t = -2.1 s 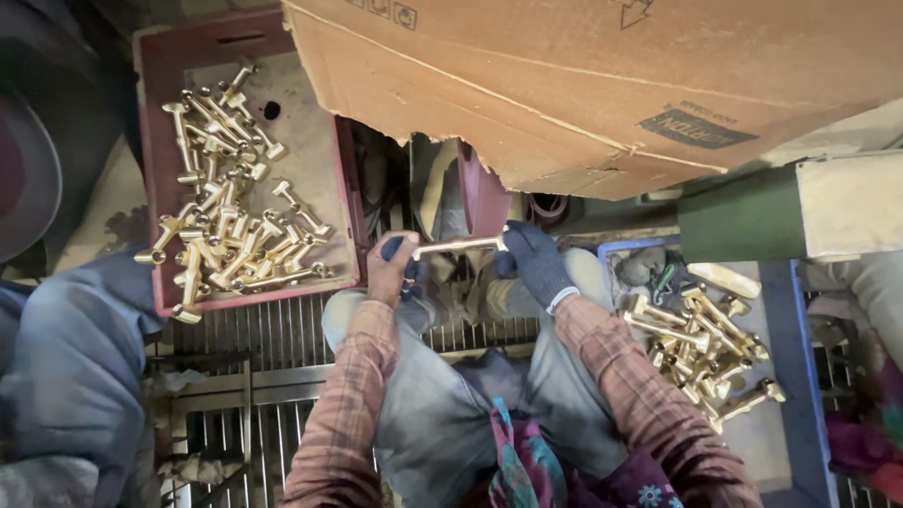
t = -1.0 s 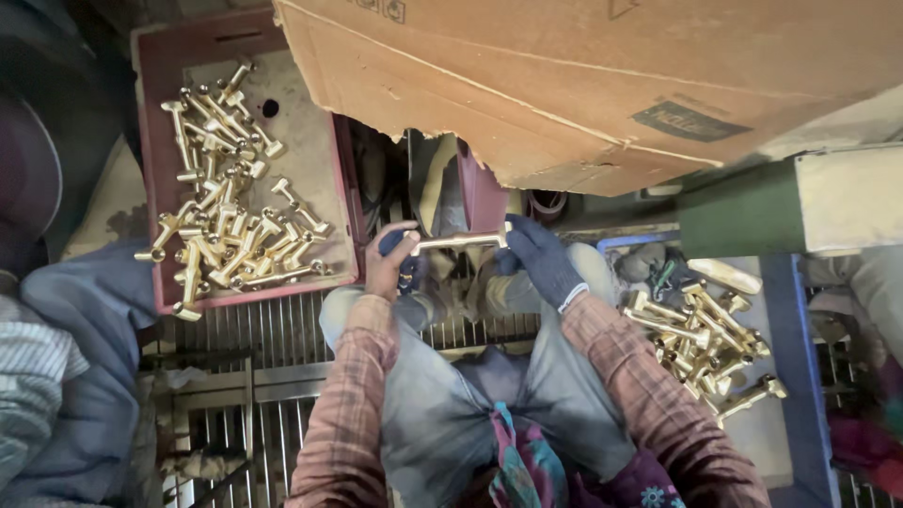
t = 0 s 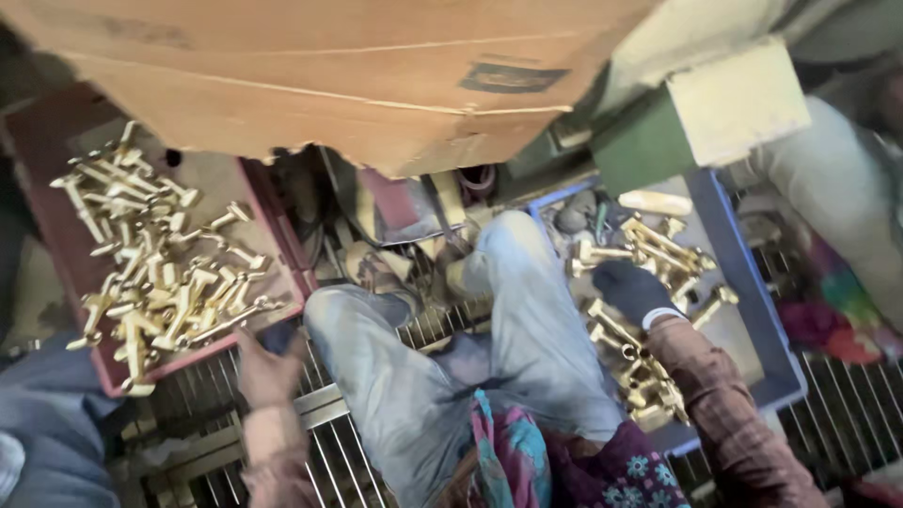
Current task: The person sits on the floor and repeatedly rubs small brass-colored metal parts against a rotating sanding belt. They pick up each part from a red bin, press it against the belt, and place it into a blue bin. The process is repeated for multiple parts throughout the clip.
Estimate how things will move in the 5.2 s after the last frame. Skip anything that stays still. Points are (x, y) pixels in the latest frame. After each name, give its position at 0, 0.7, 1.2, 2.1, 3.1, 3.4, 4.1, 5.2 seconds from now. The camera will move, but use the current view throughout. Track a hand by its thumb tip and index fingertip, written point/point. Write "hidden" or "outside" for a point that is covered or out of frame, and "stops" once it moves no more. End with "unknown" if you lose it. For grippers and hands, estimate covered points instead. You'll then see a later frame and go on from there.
brass T-shaped pipe fitting: hidden (705, 287) (435, 267) (419, 233) (420, 231) (424, 231) (424, 238) (437, 263)
left hand: (304, 334)/(250, 321) (331, 325)/(312, 316) (357, 262)/(375, 260) (361, 237)/(375, 244) (373, 239)/(385, 240) (382, 241)/(398, 242) (355, 246)/(362, 251) (371, 275)/(377, 267)
right hand: (595, 280)/(597, 271) (674, 276)/(679, 271) (470, 264)/(466, 246) (440, 228)/(447, 208) (435, 210)/(448, 224) (442, 209)/(455, 224) (456, 237)/(459, 208) (481, 257)/(469, 230)

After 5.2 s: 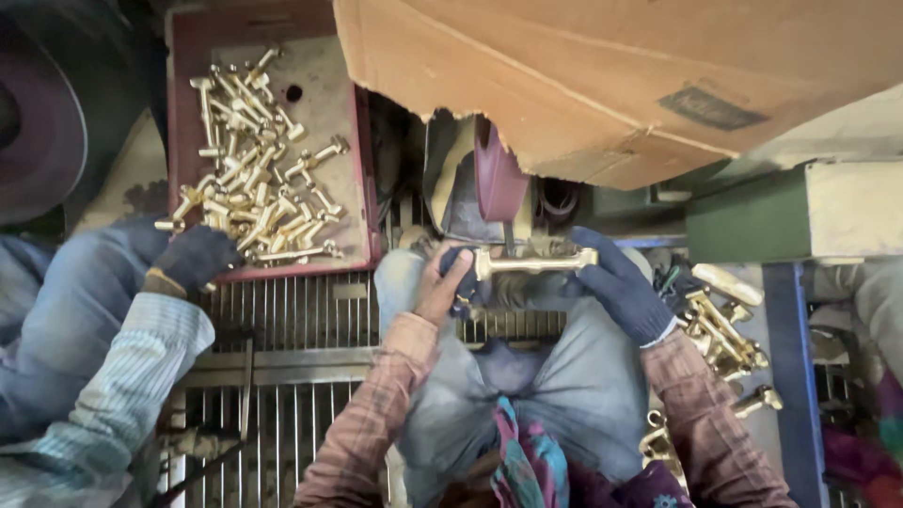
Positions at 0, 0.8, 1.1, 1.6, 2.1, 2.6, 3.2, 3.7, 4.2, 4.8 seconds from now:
brass T-shaped pipe fitting: (535, 262) (471, 228) (472, 227) (467, 226) (469, 223) (464, 222) (479, 231) (472, 222) (480, 240) (522, 235)
left hand: (470, 252)/(475, 248) (414, 213)/(417, 214) (415, 207)/(420, 211) (413, 209)/(419, 216) (420, 210)/(423, 219) (418, 213)/(425, 219) (428, 231)/(423, 218) (423, 212)/(431, 210) (429, 236)/(433, 239) (458, 219)/(466, 225)
right hand: (582, 270)/(574, 242) (516, 230)/(516, 209) (516, 228)/(514, 213) (514, 224)/(512, 211) (519, 213)/(509, 216) (518, 207)/(507, 224) (535, 233)/(524, 214) (524, 210)/(513, 220) (524, 235)/(524, 233) (557, 234)/(560, 212)

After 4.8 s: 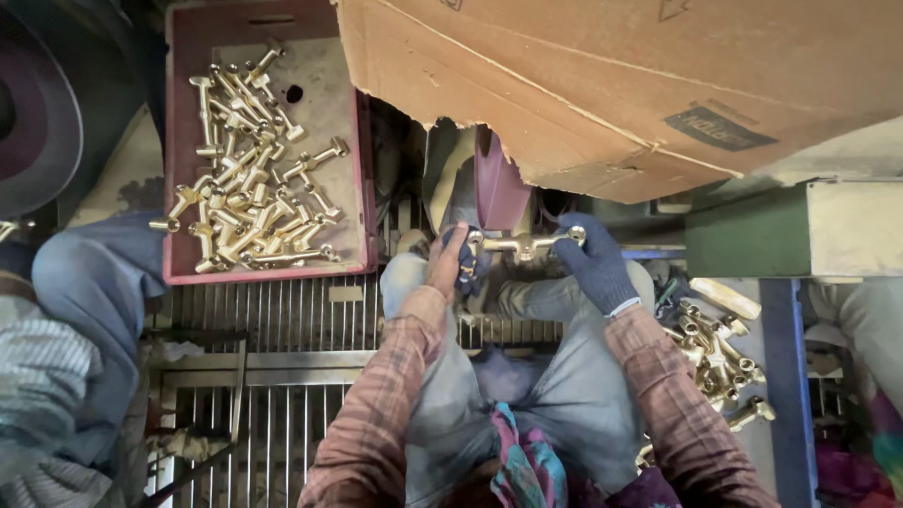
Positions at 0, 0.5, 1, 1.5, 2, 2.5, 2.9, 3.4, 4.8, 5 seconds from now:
brass T-shaped pipe fitting: (525, 244) (524, 234) (518, 231) (535, 255) (528, 238) (521, 231) (518, 258) (479, 238) (471, 231) (468, 229)
left hand: (461, 226)/(469, 232) (463, 220)/(475, 227) (469, 227)/(479, 231) (464, 246)/(471, 249) (463, 216)/(471, 220) (466, 214)/(478, 227) (461, 269)/(456, 252) (428, 220)/(428, 219) (418, 224)/(426, 217) (414, 223)/(418, 222)
right hand: (560, 245)/(563, 223) (556, 220)/(554, 220) (553, 214)/(552, 230) (569, 250)/(569, 243) (558, 231)/(562, 216) (548, 212)/(548, 224) (574, 262)/(558, 253) (527, 239)/(529, 209) (522, 222)/(514, 224) (521, 217)/(512, 225)

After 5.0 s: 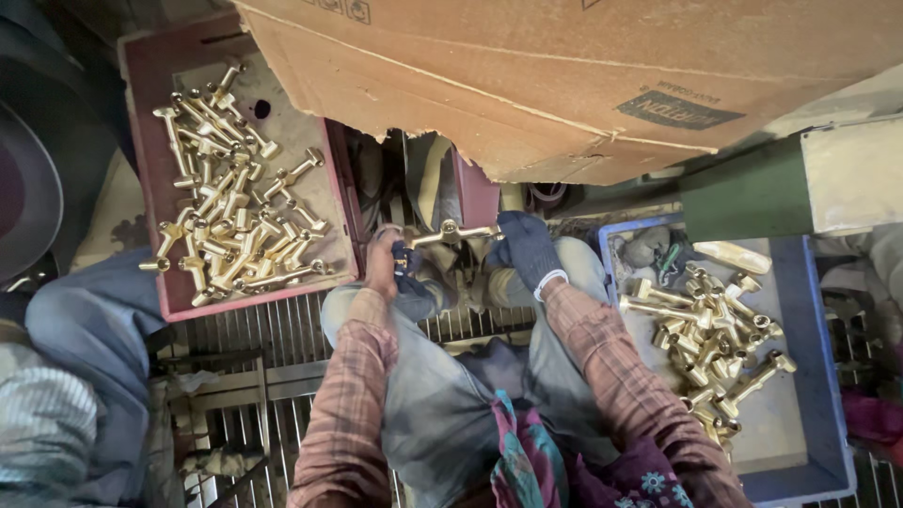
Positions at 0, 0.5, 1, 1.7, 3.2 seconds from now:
brass T-shaped pipe fitting: (450, 234) (449, 235) (464, 254) (452, 235) (507, 239)
left hand: (396, 233)/(400, 231) (402, 228)/(403, 242) (411, 252)/(410, 241) (404, 229)/(416, 233) (439, 229)/(457, 238)
right hand: (501, 217)/(493, 226) (501, 219)/(493, 235) (523, 252)/(512, 228) (496, 222)/(492, 241) (537, 237)/(544, 214)

